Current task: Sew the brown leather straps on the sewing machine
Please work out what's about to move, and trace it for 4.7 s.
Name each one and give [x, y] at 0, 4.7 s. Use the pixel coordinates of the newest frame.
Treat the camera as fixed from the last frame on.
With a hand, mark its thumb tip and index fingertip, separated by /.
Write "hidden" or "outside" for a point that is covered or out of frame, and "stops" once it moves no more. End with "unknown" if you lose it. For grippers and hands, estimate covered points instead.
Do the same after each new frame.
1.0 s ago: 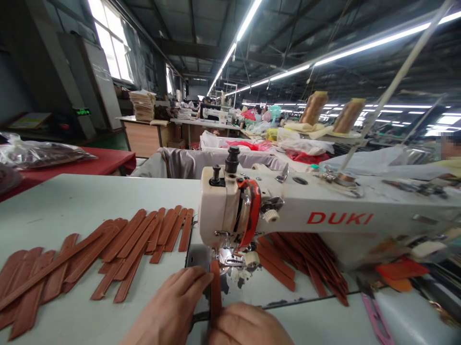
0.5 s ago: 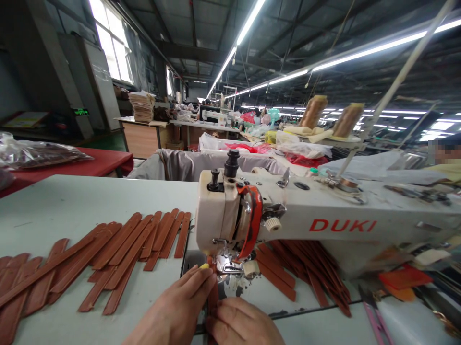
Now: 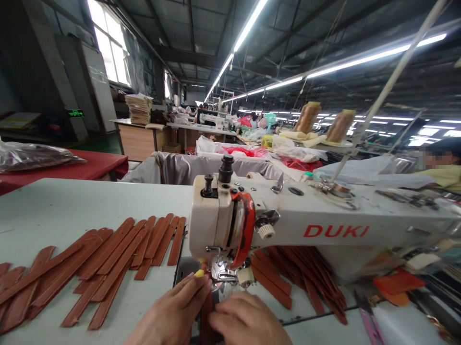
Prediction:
brown leather strap: [207, 311] [176, 247]
left hand: [189, 311]/[218, 285] [189, 313]/[200, 310]

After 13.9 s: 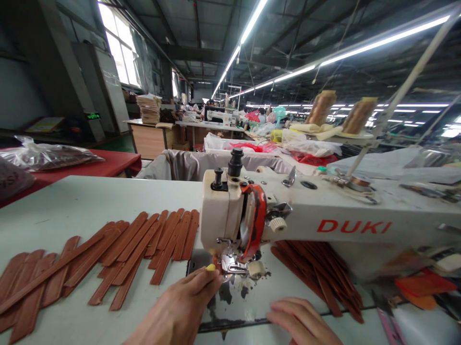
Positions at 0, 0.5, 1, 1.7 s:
brown leather strap: [215, 265] [211, 261] [215, 293] [217, 306]
left hand: [203, 303]/[230, 283] [214, 238]/[209, 235] [212, 281]/[212, 280] [208, 298]/[232, 278]

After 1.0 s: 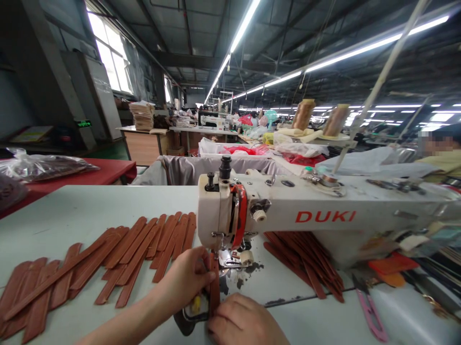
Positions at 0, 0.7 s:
brown leather strap: [214, 286] [216, 295]
left hand: [211, 276]/[210, 275] [207, 289]/[228, 269]
right hand: [209, 320]/[210, 328] [241, 294]/[235, 302]

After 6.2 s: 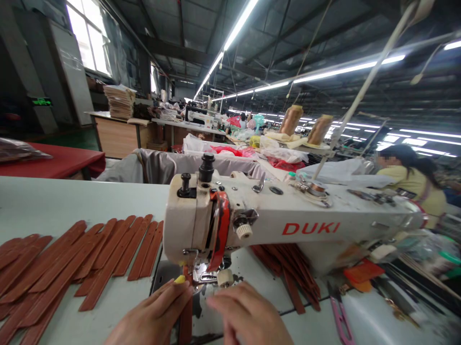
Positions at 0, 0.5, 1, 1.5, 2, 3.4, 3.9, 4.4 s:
brown leather strap: [186, 311] [180, 286] [164, 269] [151, 247] [155, 253] stops
brown leather strap: hidden hidden [301, 274] [186, 326] [185, 323] [187, 275] [186, 290] [186, 305]
left hand: [176, 321]/[194, 290] [165, 317]/[196, 288] [156, 280]/[179, 275] [140, 278]/[167, 273] [161, 326]/[195, 297] [164, 300]/[193, 285] unknown
right hand: [228, 304]/[212, 300] [278, 251]/[273, 248] [304, 276]/[297, 263] outside/[174, 343] [178, 336]/[172, 323] unknown

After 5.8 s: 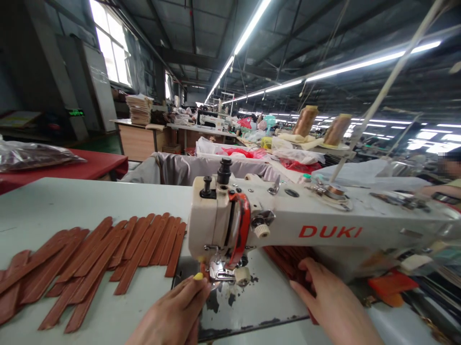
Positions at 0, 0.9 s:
brown leather strap: [197, 309] [180, 256]
brown leather strap: [304, 275] [202, 321]
left hand: [188, 313]/[214, 289] [190, 259]/[194, 250]
right hand: [299, 278]/[298, 273] [203, 331]/[196, 333]

